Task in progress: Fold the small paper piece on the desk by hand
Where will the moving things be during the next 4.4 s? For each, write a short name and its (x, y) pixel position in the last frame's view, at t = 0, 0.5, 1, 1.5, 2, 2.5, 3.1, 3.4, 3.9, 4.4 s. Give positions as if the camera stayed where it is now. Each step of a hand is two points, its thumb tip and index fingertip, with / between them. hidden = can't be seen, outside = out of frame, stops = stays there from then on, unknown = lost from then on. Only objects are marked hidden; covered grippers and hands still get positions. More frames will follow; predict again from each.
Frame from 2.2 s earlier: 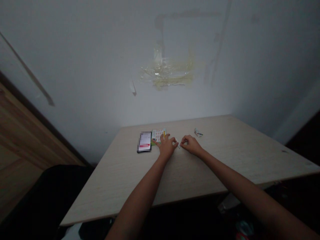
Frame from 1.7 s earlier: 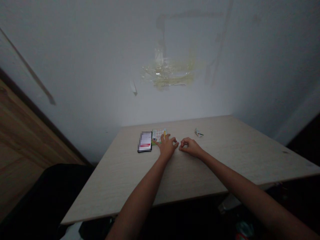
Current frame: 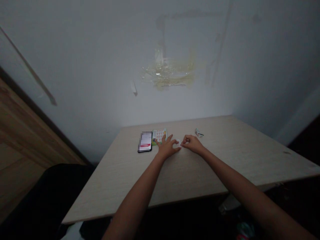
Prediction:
left hand: (181, 149)/(178, 143) (180, 149)/(178, 144) (181, 150)/(180, 144) (181, 148)/(180, 144) (180, 148)/(180, 145) (180, 148)/(180, 145) (179, 148)/(180, 144) (178, 147)/(178, 143) (178, 145)/(178, 143) (179, 141)/(178, 139)
right hand: (182, 145)/(184, 144) (181, 141)/(183, 141) (182, 144)/(184, 142) (182, 140)/(185, 140) (184, 143)/(186, 143) (182, 140)/(184, 140) (183, 144)/(181, 139) (183, 145)/(181, 141) (182, 143)/(182, 140) (182, 140)/(182, 134)

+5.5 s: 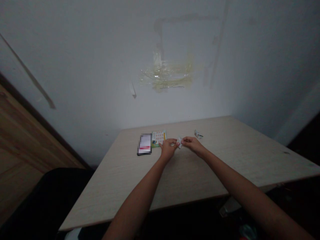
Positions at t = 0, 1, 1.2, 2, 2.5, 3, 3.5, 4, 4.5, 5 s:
folded green-and-white paper assembly: (198, 134) (198, 134) (198, 134) (198, 134) (198, 134) (195, 133) (192, 136) (187, 139) (186, 140) (183, 139)
right hand: (181, 143)/(181, 143) (181, 144)/(181, 145) (181, 143)/(181, 145) (181, 143)/(182, 143) (181, 142)/(182, 143) (193, 139)/(192, 133) (193, 140)/(192, 136) (191, 137)/(190, 134) (186, 139)/(187, 140) (186, 137)/(187, 140)

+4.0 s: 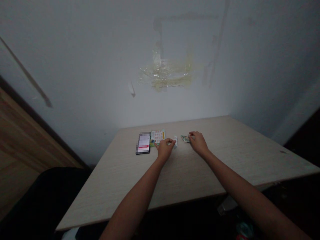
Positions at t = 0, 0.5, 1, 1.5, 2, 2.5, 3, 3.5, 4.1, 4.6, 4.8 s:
folded green-and-white paper assembly: (186, 139) (185, 139) (182, 138) (180, 140) (180, 140) (180, 141) (179, 141) (180, 141) (180, 142) (182, 140) (183, 141)
right hand: (189, 136)/(189, 134) (185, 138)/(186, 140) (185, 137)/(186, 140) (181, 140)/(183, 140) (181, 140)/(181, 135) (180, 142)/(180, 134) (179, 144)/(178, 136) (179, 148)/(178, 141) (178, 149)/(177, 140) (180, 144)/(180, 136) (182, 142)/(181, 139)

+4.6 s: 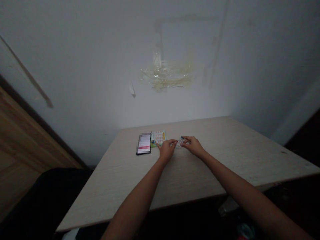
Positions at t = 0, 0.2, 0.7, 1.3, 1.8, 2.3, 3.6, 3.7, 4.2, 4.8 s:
folded green-and-white paper assembly: (182, 141) (183, 141) (183, 140) (183, 142) (184, 142) (183, 142) (183, 142) (183, 142) (182, 143) (190, 135)
right hand: (181, 144)/(181, 137) (183, 143)/(181, 140) (185, 144)/(181, 137) (184, 144)/(183, 139) (184, 145)/(182, 141) (183, 146)/(181, 140) (183, 146)/(182, 141) (183, 145)/(182, 141) (183, 144)/(181, 144) (191, 137)/(191, 137)

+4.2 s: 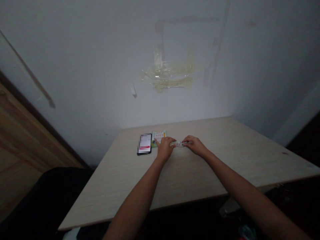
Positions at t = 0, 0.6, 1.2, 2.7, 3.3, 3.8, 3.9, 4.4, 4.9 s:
folded green-and-white paper assembly: (183, 143) (191, 135) (198, 133) stops
colorful printed paper sheet: (158, 137) (158, 137) (158, 137) (159, 137) (160, 136) (160, 136) (160, 136) (163, 135) (170, 137)
left hand: (174, 144)/(176, 141) (175, 146)/(177, 141) (175, 146)/(176, 143) (168, 144)/(165, 140) (169, 142)/(166, 143) (164, 141)/(165, 141) (164, 141)/(166, 142) (169, 139)/(169, 139) (179, 143)/(179, 143)
right hand: (184, 145)/(182, 144) (192, 137)/(192, 137) (200, 135)/(199, 136) (184, 146)/(181, 142) (184, 146)/(181, 142) (184, 146)/(181, 142) (184, 146)/(181, 142) (184, 146)/(181, 142) (183, 146)/(178, 143)

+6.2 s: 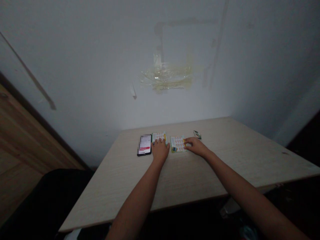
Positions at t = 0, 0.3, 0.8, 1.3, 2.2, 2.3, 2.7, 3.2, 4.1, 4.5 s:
left hand: (168, 144)/(165, 141) (168, 143)/(165, 141) (171, 143)/(169, 139) (179, 152)/(178, 147) (178, 150)/(178, 148) (178, 148)/(177, 148) (177, 145)/(178, 143) (178, 147)/(179, 145) stops

